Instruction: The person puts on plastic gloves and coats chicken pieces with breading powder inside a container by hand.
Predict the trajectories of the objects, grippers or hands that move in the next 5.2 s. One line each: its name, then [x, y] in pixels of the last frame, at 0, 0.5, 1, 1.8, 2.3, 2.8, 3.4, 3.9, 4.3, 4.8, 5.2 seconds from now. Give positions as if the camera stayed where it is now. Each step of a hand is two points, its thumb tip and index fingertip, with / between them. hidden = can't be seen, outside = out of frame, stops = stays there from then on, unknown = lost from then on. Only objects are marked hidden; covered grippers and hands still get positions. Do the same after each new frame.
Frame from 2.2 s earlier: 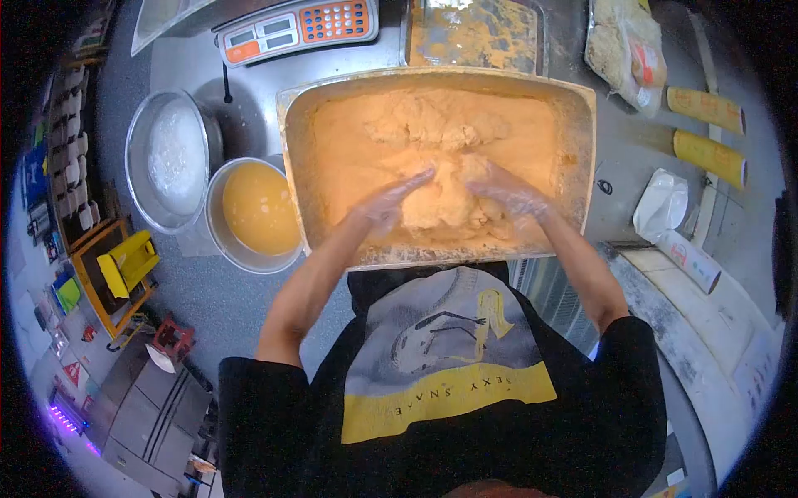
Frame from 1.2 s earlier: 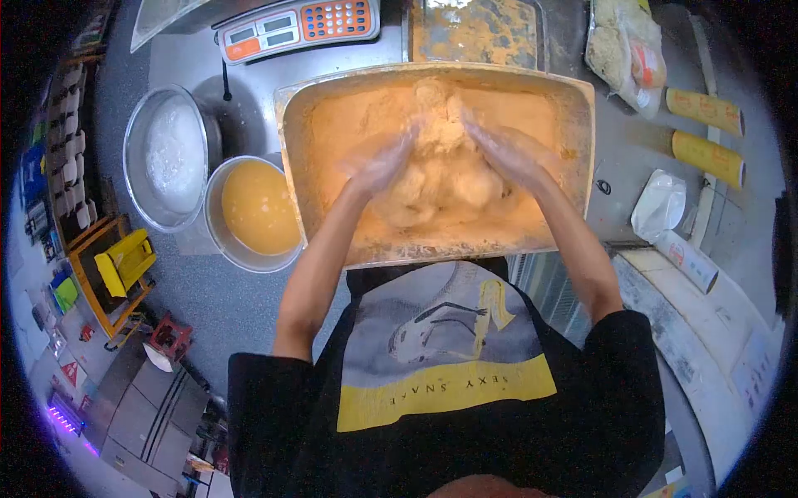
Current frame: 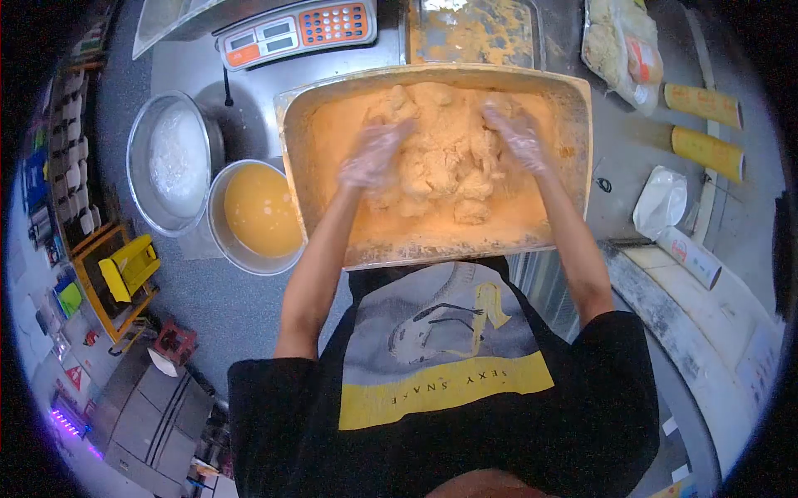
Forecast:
batch of breaded chicken pieces: [443, 159] [450, 174] [442, 180] [439, 158] [446, 180] [436, 154] [434, 162] [443, 177] [442, 174] [440, 183] [443, 135]
left hand: [410, 141]/[405, 121] [409, 146]/[403, 129] [430, 176]/[424, 171] [419, 108]/[411, 113] [402, 169]/[385, 163] [423, 171]/[418, 158] [420, 134]/[398, 133] [393, 136]/[370, 136] [432, 141]/[415, 128] [418, 187]/[414, 174] [429, 144]/[424, 129]
right hand: [489, 120]/[495, 104] [514, 136]/[494, 131] [466, 183]/[456, 175] [459, 103]/[468, 95] [510, 168]/[514, 159] [463, 177]/[455, 160] [458, 138]/[489, 132] [510, 111]/[518, 108] [469, 137]/[480, 140] [478, 166]/[477, 162] [476, 156]/[467, 139]

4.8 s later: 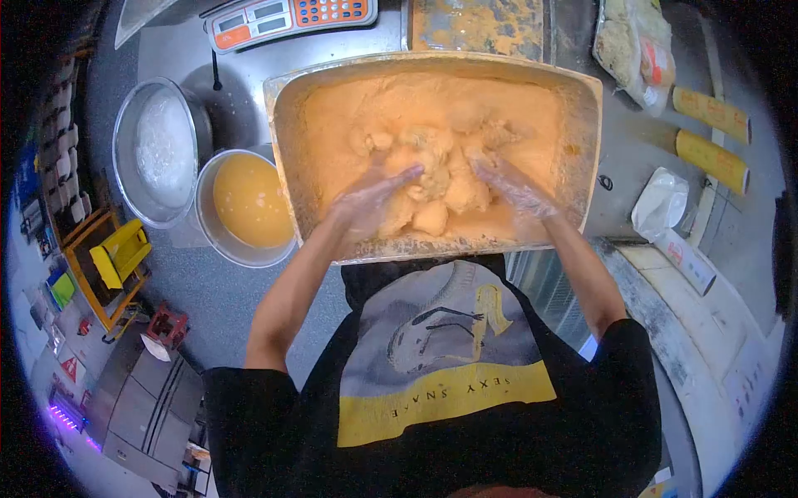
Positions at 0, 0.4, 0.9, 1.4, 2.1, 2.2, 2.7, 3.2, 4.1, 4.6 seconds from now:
batch of breaded chicken pieces: [439, 177] [445, 128] [439, 154] [447, 177] [447, 128] [450, 131] [449, 145] [449, 172] [449, 143] [453, 148]
left hand: [417, 182]/[412, 165] [431, 139]/[425, 120] [392, 136]/[378, 133] [388, 142]/[377, 141] [454, 180]/[442, 165] [449, 181]/[431, 148] [416, 127]/[394, 97] [394, 149]/[378, 141] [407, 172]/[393, 139] [421, 98]/[425, 94]
right hand: [480, 162]/[478, 155] [478, 151]/[470, 132] [487, 113]/[483, 100] [527, 148]/[528, 128] [476, 167]/[465, 158] [495, 153]/[479, 150] [490, 97]/[485, 87] [526, 140]/[535, 140] [509, 162]/[500, 139] [494, 108]/[485, 104]

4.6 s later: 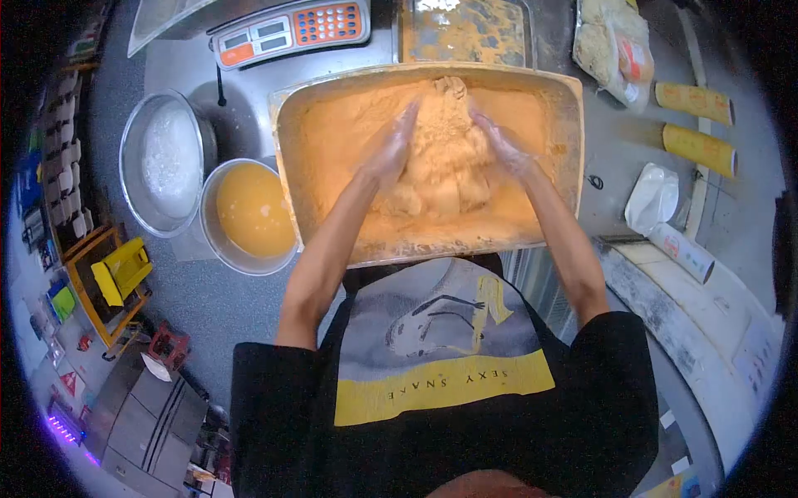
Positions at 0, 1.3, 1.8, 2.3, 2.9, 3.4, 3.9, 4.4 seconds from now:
batch of breaded chicken pieces: [444, 152] [428, 163] [434, 150] [432, 184] [448, 139] [438, 152] [433, 178] [421, 178]
left hand: [412, 106]/[416, 105] [361, 203]/[359, 165] [408, 97]/[407, 94] [392, 184]/[389, 173] [422, 170]/[421, 134] [423, 98]/[416, 95] [381, 156]/[360, 163] [412, 166]/[419, 139]
right hand: [479, 112]/[472, 111] [501, 156]/[500, 130] [467, 107]/[464, 116] [484, 174]/[491, 164] [494, 166]/[485, 151] [463, 103]/[466, 91] [507, 141]/[511, 133] [438, 163]/[427, 148]

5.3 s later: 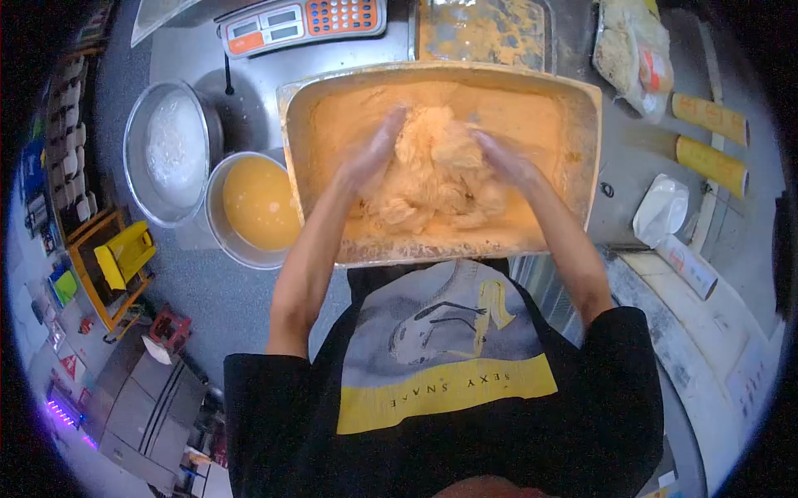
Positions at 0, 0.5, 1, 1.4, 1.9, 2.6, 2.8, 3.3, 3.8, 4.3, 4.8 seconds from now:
batch of breaded chicken pieces: [436, 167] [436, 188] [436, 131] [441, 154] [446, 186] [443, 145] [452, 161] [449, 166] [446, 188] [432, 165] [434, 167]
left hand: [395, 102]/[402, 119] [396, 175]/[381, 184] [411, 162]/[396, 148] [397, 109]/[385, 100] [393, 146]/[365, 149] [428, 148]/[422, 138] [415, 183]/[421, 151] [446, 104]/[434, 96] [404, 176]/[387, 172] [423, 141]/[423, 134] [377, 145]/[369, 130]
right hand: [472, 131]/[463, 137] [475, 178]/[474, 173] [481, 156]/[469, 134] [479, 98]/[476, 85] [515, 147]/[528, 142] [473, 144]/[467, 120] [502, 168]/[485, 129] [461, 99]/[454, 83] [501, 161]/[506, 148] [471, 140]/[462, 125] [490, 112]/[482, 104]

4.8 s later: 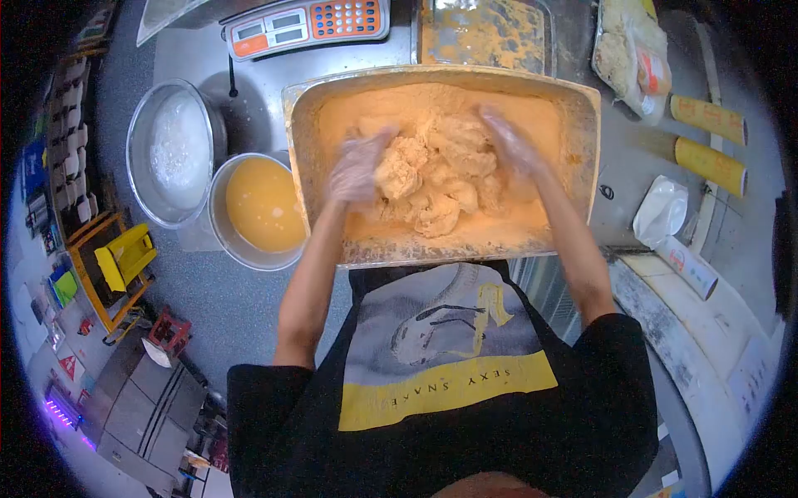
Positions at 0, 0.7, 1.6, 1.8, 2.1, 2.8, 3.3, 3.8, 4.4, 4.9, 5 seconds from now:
batch of breaded chicken pieces: [436, 169] [444, 193] [446, 157] [446, 163] [455, 179] [464, 240] stops
handful of breaded chicken: hidden hidden hidden hidden hidden hidden [356, 129] [401, 162] [418, 147] [433, 139] [435, 140]
handful of breaded chicken: hidden hidden hidden hidden hidden [483, 117] [493, 122] [447, 159] [473, 151] [488, 148] [491, 146]
left hand: [381, 148]/[372, 133] [405, 189]/[386, 186] [385, 122]/[375, 115] [413, 115]/[403, 112] [411, 151]/[391, 132] [432, 155]/[388, 131] [362, 149]/[358, 143] [420, 182]/[418, 175] [444, 183]/[438, 170] [427, 156]/[421, 138] [426, 155]/[422, 136]
right hand: [492, 115]/[483, 107] [503, 172]/[513, 160] [507, 112]/[514, 107] [466, 116]/[469, 103] [505, 155]/[506, 135] [475, 128]/[480, 144] [519, 134]/[509, 128] [447, 174]/[442, 169] [494, 168]/[477, 150] [508, 162]/[507, 142] [512, 155]/[514, 134]

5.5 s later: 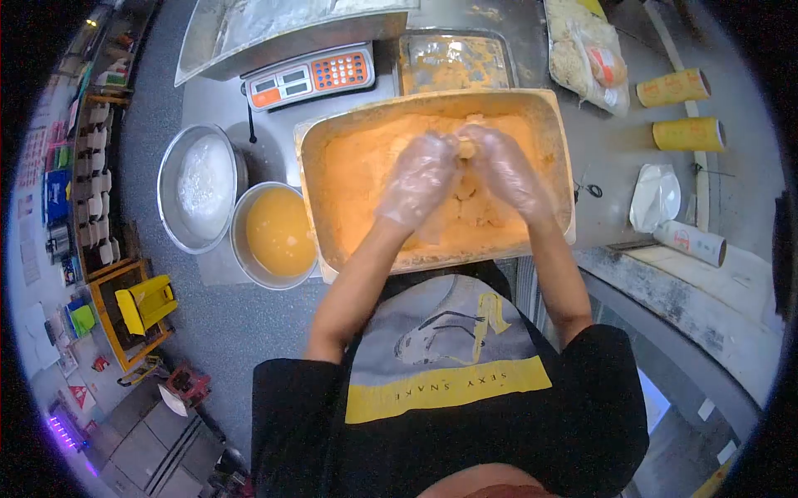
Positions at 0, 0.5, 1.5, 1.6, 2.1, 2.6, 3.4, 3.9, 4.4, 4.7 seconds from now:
batch of breaded chicken pieces: [459, 209] [459, 209] [447, 190] [448, 191] [424, 202] [430, 197] [438, 194] [477, 186] [509, 177] [502, 178]
handful of breaded chicken: [441, 156] [467, 63] [446, 56] stops
handful of breaded chicken: [469, 152] [507, 70] [479, 52] stops
left hand: [453, 164]/[447, 156] [484, 50]/[470, 43] [402, 225]/[397, 214] [383, 218]/[381, 209] [373, 218]/[372, 213] [398, 215]/[399, 204] [415, 192]/[422, 176] [479, 173]/[482, 170] [473, 178]/[472, 175] [498, 189]/[497, 184]
right hand: [484, 150]/[471, 132] [528, 59]/[511, 53] [511, 166]/[512, 156] [507, 175]/[504, 168] [472, 170]/[481, 144] [478, 175]/[462, 157] [467, 185]/[453, 172] [525, 155]/[520, 149] [499, 135]/[494, 136] [533, 164]/[531, 164]

